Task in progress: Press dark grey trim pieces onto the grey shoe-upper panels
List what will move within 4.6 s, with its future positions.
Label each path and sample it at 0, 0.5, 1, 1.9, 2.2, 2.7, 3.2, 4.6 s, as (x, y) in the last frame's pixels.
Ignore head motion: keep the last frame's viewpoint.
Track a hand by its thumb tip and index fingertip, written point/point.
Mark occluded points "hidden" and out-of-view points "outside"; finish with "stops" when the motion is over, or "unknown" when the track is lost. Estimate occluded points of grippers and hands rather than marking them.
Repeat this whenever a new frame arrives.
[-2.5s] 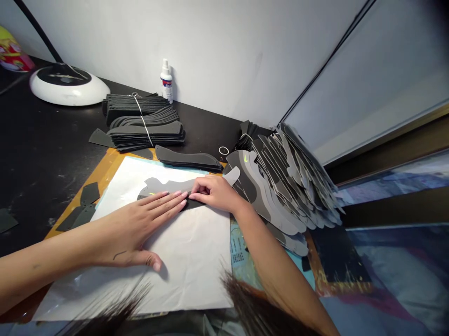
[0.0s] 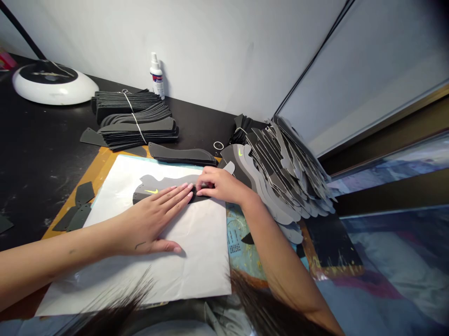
grey shoe-upper panel with dark trim: (182, 185) (182, 185) (182, 182) (183, 170) (189, 162) (181, 160) (178, 162) (176, 165)
right hand: (198, 192)/(198, 192) (200, 198)/(195, 191) (194, 203)/(196, 190) (190, 178)/(200, 164) (202, 162)/(210, 155) (211, 158)/(210, 164) (208, 161)/(207, 167) (207, 163)/(206, 167)

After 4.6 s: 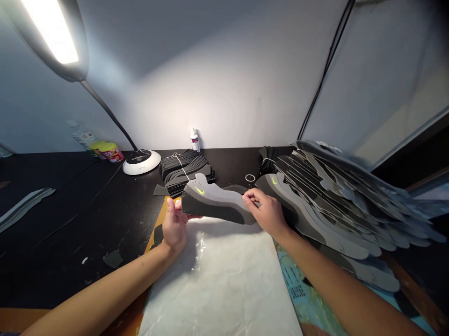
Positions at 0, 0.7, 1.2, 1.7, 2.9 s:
grey shoe-upper panel with dark trim: (220, 203) (218, 200) (219, 207) (221, 207) (293, 209)
left hand: (174, 197)/(195, 204) (181, 198)/(192, 200) (181, 190)/(188, 193) (184, 194)/(187, 188) (191, 204)/(185, 198)
right hand: (244, 197)/(244, 201) (245, 196)/(245, 200) (239, 198)/(240, 201) (225, 211)/(224, 191) (256, 203)/(261, 184)

